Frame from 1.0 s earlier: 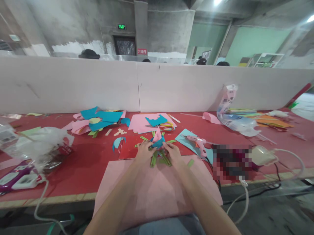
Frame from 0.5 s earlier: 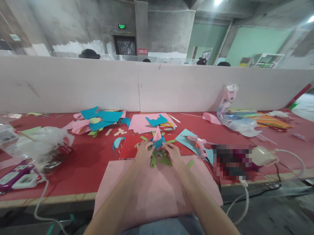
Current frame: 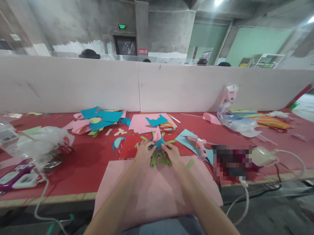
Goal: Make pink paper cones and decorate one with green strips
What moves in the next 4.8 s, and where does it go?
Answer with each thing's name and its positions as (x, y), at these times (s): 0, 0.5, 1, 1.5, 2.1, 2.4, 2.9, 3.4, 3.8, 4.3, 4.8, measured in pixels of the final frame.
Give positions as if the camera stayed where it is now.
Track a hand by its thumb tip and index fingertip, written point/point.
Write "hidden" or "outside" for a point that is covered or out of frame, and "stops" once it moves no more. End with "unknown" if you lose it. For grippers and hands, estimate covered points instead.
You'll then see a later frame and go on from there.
left hand: (155, 146)/(155, 147) (154, 147)/(155, 147) (155, 147)/(156, 147) (156, 148)/(153, 137) (158, 149)/(152, 136) (159, 150)/(152, 137) (160, 151)/(152, 137) (158, 149)/(152, 136) (157, 150)/(152, 135) (156, 150)/(153, 134) (158, 149)/(154, 138)

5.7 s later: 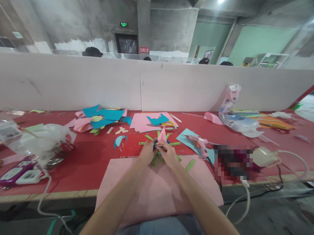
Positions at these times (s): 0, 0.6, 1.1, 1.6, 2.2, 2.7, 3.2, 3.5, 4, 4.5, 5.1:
right hand: (159, 147)/(156, 145) (162, 145)/(160, 142) (162, 145)/(160, 142) (161, 146)/(158, 143) (160, 147)/(158, 143) (161, 147)/(158, 142) (163, 147)/(160, 142) (162, 147)/(159, 142) (163, 145)/(160, 142) (163, 145)/(160, 142) (170, 139)/(170, 136)

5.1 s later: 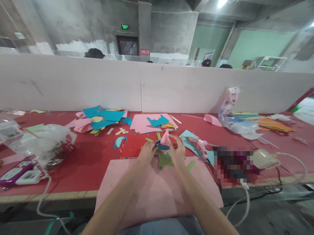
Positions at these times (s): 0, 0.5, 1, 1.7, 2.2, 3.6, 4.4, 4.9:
pink paper cone with blue band and green strips: (164, 146) (161, 143) (155, 143) (154, 143) (155, 143) stops
left hand: (157, 148)/(159, 142) (151, 141)/(153, 135) (141, 138)/(144, 135) (141, 138)/(144, 135) (139, 137)/(142, 133) (150, 146)/(151, 137) (148, 145)/(149, 137) (148, 143)/(149, 138)
right hand: (170, 141)/(170, 137) (163, 133)/(165, 133) (158, 137)/(159, 133) (157, 137)/(159, 134) (158, 139)/(158, 135) (163, 142)/(160, 141) stops

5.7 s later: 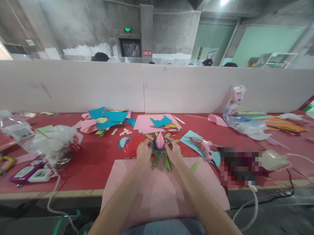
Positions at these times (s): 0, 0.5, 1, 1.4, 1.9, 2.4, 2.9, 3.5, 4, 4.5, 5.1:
left hand: (151, 143)/(152, 144) (152, 144)/(153, 144) (153, 143)/(153, 144) (152, 143)/(152, 145) (153, 144)/(154, 148) (155, 142)/(155, 146) (156, 139)/(155, 140) (158, 144)/(155, 143) (158, 143)/(155, 142) (158, 142)/(154, 141) (153, 142)/(154, 140)
right hand: (166, 143)/(164, 139) (163, 144)/(165, 139) (165, 142)/(165, 138) (165, 142)/(165, 137) (165, 142)/(165, 137) (166, 142)/(166, 137) (167, 141)/(167, 137) (167, 140)/(167, 136) (174, 139)/(173, 137) (206, 144)/(211, 146) (203, 145)/(210, 148)

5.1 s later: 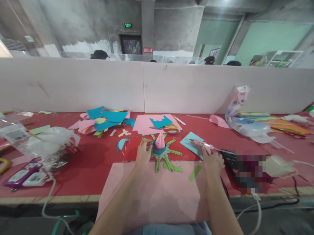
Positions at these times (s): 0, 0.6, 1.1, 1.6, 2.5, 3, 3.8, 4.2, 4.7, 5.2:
pink hot glue gun: (206, 147) (210, 143) (199, 141) (196, 142) (190, 148) (183, 151) (180, 151) stops
left hand: (152, 145)/(153, 142) (159, 153)/(161, 153) (158, 152)/(160, 150) unknown
right hand: (205, 148)/(211, 152) (210, 147)/(214, 148) (201, 146)/(203, 146) (196, 146)/(200, 146) (187, 153)/(194, 148) (182, 159)/(189, 153) (180, 158)/(185, 154) stops

